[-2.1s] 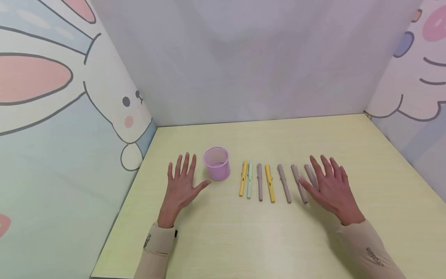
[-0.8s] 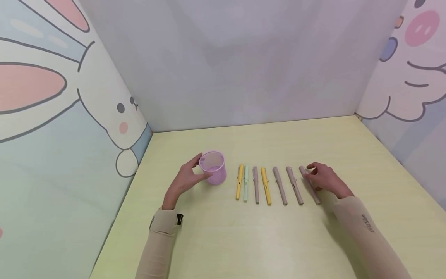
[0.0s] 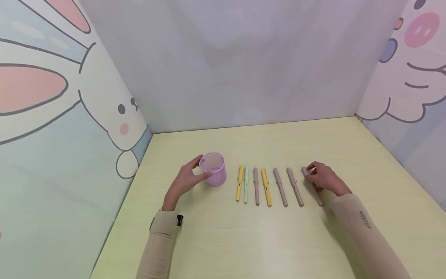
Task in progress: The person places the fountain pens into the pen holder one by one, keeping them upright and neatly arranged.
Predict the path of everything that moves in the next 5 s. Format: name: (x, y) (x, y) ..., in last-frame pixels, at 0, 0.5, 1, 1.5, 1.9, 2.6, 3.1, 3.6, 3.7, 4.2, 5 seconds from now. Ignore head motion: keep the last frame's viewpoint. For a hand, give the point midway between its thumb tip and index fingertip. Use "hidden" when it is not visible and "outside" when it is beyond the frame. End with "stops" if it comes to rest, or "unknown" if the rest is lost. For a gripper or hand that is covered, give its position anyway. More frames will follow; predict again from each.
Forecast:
grayish-mauve fountain pen: (312, 186) (311, 181) (303, 173) (295, 167) (290, 165) (281, 161) (273, 157) (265, 156) (263, 155) (256, 154) (246, 153)
right hand: (310, 175) (310, 167) (306, 159) (299, 154) (295, 150) (287, 146) (279, 144) (269, 142) (268, 141) (261, 140) (251, 139)

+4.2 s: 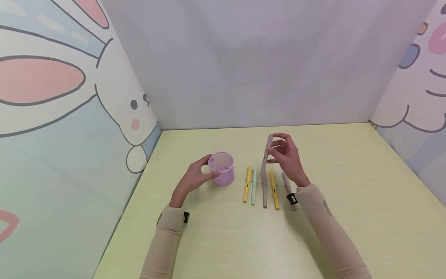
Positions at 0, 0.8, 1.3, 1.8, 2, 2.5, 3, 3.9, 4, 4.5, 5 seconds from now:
grayish-mauve fountain pen: (266, 156) (256, 154) (249, 153) (245, 151) (244, 150) (241, 148) (237, 149) (231, 154) (226, 160) stops
right hand: (272, 142) (261, 141) (254, 140) (251, 138) (251, 137) (248, 136) (244, 137) (239, 143) (239, 143) (243, 143) (252, 143)

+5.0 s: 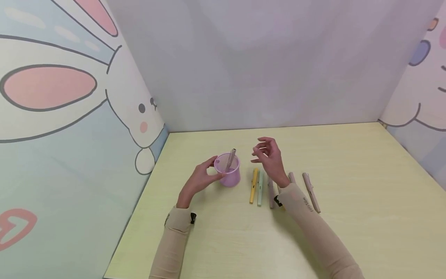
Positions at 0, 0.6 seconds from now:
right hand: (257, 144) (271, 143)

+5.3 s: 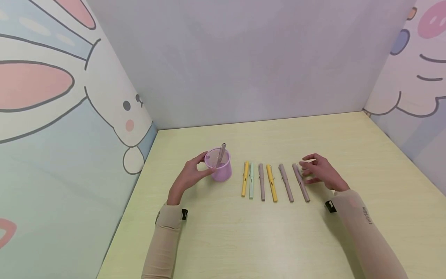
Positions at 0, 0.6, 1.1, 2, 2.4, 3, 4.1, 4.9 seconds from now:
grayish-mauve fountain pen: (301, 182) (301, 182) (301, 182) (301, 182) (301, 182) (302, 182) (302, 178) (299, 173)
right hand: (304, 161) (302, 164) (300, 167) (298, 172) (298, 172) (300, 169) (303, 164) (301, 159)

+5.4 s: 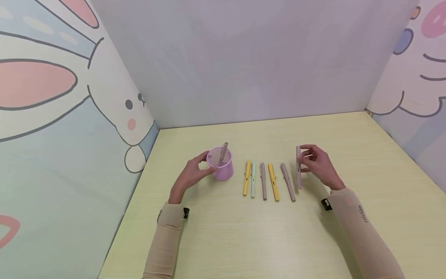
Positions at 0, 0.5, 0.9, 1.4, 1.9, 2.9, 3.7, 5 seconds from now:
grayish-mauve fountain pen: (299, 167) (297, 165) (294, 163) (292, 161) (291, 159) (284, 156) (278, 154) (269, 152)
right hand: (302, 153) (300, 151) (299, 148) (297, 147) (295, 145) (289, 143) (283, 140) (273, 137)

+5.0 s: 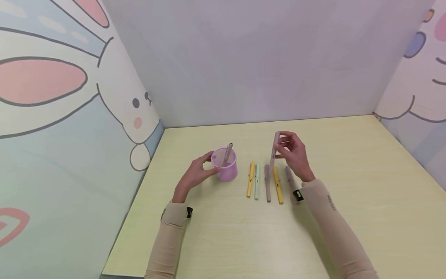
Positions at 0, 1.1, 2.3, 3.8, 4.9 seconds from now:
grayish-mauve fountain pen: (274, 153) (264, 152) (250, 149) (240, 142) (233, 148)
right hand: (279, 139) (269, 138) (255, 136) (246, 130) (238, 137)

